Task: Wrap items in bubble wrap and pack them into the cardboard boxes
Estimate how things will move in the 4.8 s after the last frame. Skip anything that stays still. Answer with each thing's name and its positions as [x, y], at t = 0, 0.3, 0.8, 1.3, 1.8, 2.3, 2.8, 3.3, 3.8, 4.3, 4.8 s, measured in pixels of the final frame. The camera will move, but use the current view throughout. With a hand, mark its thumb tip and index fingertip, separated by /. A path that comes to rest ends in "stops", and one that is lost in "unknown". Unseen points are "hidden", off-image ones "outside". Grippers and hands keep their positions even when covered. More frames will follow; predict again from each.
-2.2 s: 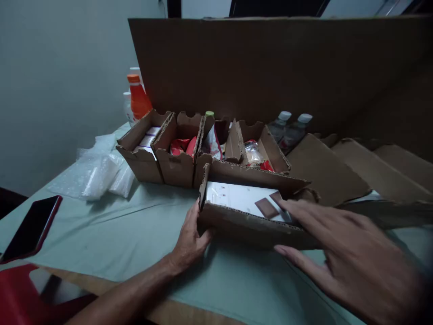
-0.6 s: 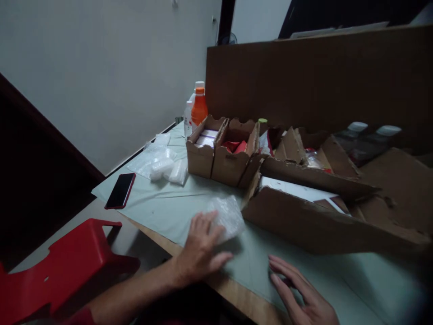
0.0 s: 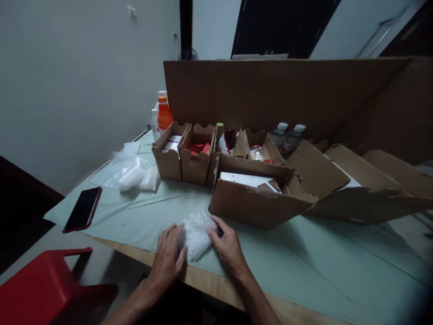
short bubble wrap sheet: [198, 233] [205, 240] [202, 239] [172, 203] [172, 206] [172, 206] [172, 206] [172, 206] [172, 206] [172, 205] [162, 203]
curled bubble wrap piece: [131, 178] [131, 178] [131, 178] [131, 178] [136, 172] [135, 163] [160, 218] [149, 222] [120, 177] [142, 190] [142, 190]
long bubble wrap strip: [150, 179] [150, 179] [150, 179] [150, 179] [150, 179] [150, 179] [150, 179] [137, 184] [205, 215] [269, 261] [262, 256]
left hand: [179, 244]/[183, 225] [180, 239]/[184, 220] [170, 225]/[174, 218] [133, 194]/[136, 189] [142, 173]/[144, 175] [116, 164]/[118, 165] [140, 210]/[140, 217] [128, 225]/[126, 231] [107, 188]/[109, 191] [185, 228]/[191, 214] [170, 223]/[174, 219]
right hand: [210, 228]/[207, 216] [220, 232]/[218, 230] [215, 236]/[219, 236] [190, 203]/[182, 191] [194, 209]/[190, 204] [193, 216]/[188, 213] [176, 204]/[162, 190] [148, 180]/[144, 181] [237, 224]/[234, 230] [328, 269]/[320, 273] [329, 253]/[316, 245]

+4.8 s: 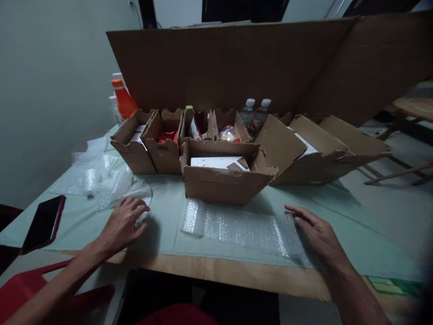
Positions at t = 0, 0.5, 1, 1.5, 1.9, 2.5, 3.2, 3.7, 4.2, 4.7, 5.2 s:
cardboard box holding a white carton: [225, 176] [225, 176] [225, 176] [234, 174] stops
short bubble wrap sheet: [137, 199] [135, 209] stops
long bubble wrap strip: [240, 229] [231, 233] [227, 237] [227, 237] [218, 238] [228, 240] [228, 222] [219, 236] [225, 235] [219, 234] [192, 249]
left hand: [145, 217]/[151, 213] [178, 216]/[179, 217] [188, 210]/[183, 188] [203, 190]/[202, 174] [211, 246]/[216, 219] [176, 236]/[182, 220] [165, 219]/[170, 222] [210, 259]/[213, 225] [185, 243]/[186, 219] [172, 238]/[179, 238] [172, 187]/[177, 187]
right hand: [293, 216]/[284, 211] [274, 225]/[273, 211] [266, 217]/[275, 200] [255, 191]/[254, 190] [227, 238]/[220, 217] [288, 252]/[284, 236] [301, 253]/[293, 254] [235, 249]/[230, 226] [270, 247]/[274, 228] [268, 238]/[268, 239] [206, 312]/[203, 271]

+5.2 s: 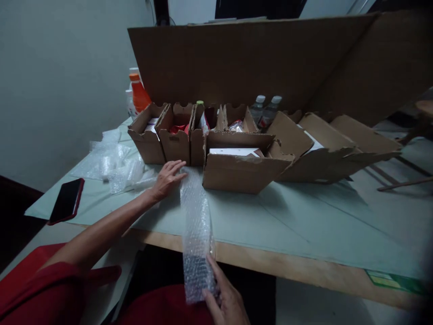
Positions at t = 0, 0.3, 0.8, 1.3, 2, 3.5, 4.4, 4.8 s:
long bubble wrap strip: [197, 235] [194, 234] [188, 223] [182, 227] [186, 205] [184, 206] [193, 222] [239, 212]
left hand: [181, 176]/[186, 177] [181, 176]/[188, 176] [179, 172]/[187, 170] [186, 200]/[191, 187] [169, 219]/[175, 203] [171, 228]/[177, 214] [189, 223]/[193, 221] [208, 216]/[213, 206]
right hand: [208, 288]/[207, 253] [202, 282]/[199, 249] [188, 275]/[183, 247] [183, 285]/[179, 269] [197, 234]/[195, 218] [189, 225]/[183, 219] [196, 230]/[194, 221] [243, 209]/[240, 207]

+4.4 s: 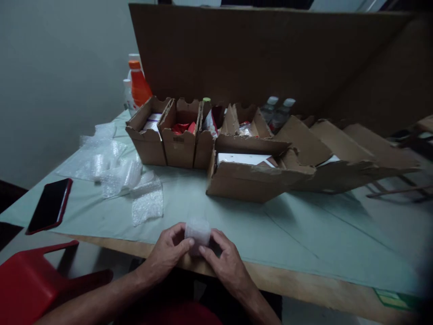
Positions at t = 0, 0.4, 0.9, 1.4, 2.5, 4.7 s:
long bubble wrap strip: [198, 235] [257, 230] [297, 154] [292, 164] hidden hidden
left hand: [196, 241]/[200, 236] [218, 233]/[223, 220] [215, 207]/[221, 199] [212, 204]/[218, 193] [223, 186]/[215, 166] [246, 222]/[247, 198]
right hand: [203, 248]/[200, 235] [265, 232]/[259, 227] [303, 153]/[304, 147] [288, 160]/[301, 167] [282, 193]/[280, 194] unknown

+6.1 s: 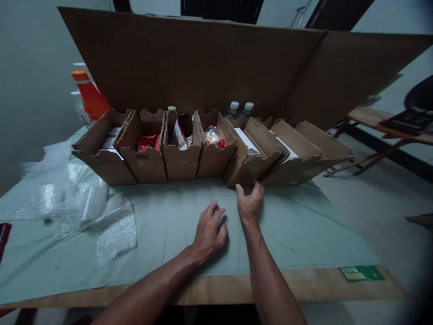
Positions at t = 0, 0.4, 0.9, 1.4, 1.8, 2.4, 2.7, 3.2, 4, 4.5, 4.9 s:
short bubble wrap sheet: [116, 234] [116, 234] [116, 234] [116, 234] [114, 230] [179, 249] [186, 237] [193, 235] [197, 229] [199, 223] [205, 225]
left hand: [222, 228]/[225, 210] [221, 228]/[225, 210] [222, 228]/[226, 212] [237, 273]/[239, 257] [133, 301]/[146, 285] [161, 280]/[175, 266] [176, 246]/[180, 223] [154, 222]/[164, 213] [152, 249]/[160, 245] [184, 232]/[190, 215] [179, 230]/[183, 213]
right hand: [239, 183]/[249, 178] [223, 161]/[225, 141] [223, 167]/[220, 165] [194, 209]/[191, 208] [132, 237]/[125, 239] [239, 232]/[227, 228] [185, 237]/[180, 221] [224, 226]/[219, 217] [241, 249]/[230, 241] [192, 236]/[187, 220] [236, 224]/[232, 215]

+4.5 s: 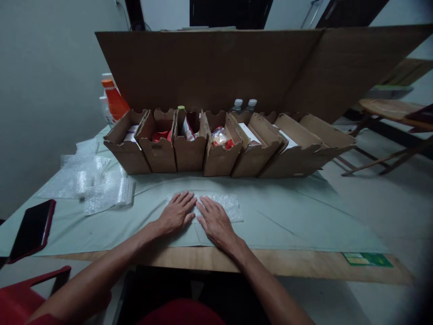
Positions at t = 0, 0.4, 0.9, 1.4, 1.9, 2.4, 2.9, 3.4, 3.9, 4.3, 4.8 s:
short bubble wrap sheet: [206, 207] [212, 208] [205, 214] [203, 224] [200, 221] [204, 217] [203, 215] [205, 217] [203, 220] [202, 226] [195, 227]
cardboard box holding snack packets: [222, 146] [222, 146] [222, 146] [222, 146] [222, 146] [222, 146] [222, 146] [222, 146] [222, 146] [222, 146] [227, 160]
left hand: [193, 213]/[198, 199] [188, 211]/[192, 197] [173, 207]/[175, 207] [191, 254]/[194, 242] [189, 252]/[196, 238] [190, 232]/[194, 219] [194, 235]/[192, 215] [192, 225]/[196, 210] [192, 223]/[198, 211] [188, 228]/[199, 220] [183, 229]/[188, 228]
right hand: [200, 216]/[196, 203] [240, 207]/[237, 200] [235, 211]/[234, 209] [218, 192]/[215, 177] [214, 251]/[202, 240] [219, 236]/[218, 223] [218, 240]/[205, 236] [213, 236]/[207, 228] [215, 235]/[208, 223] [218, 199]/[213, 192] [238, 181]/[228, 179]

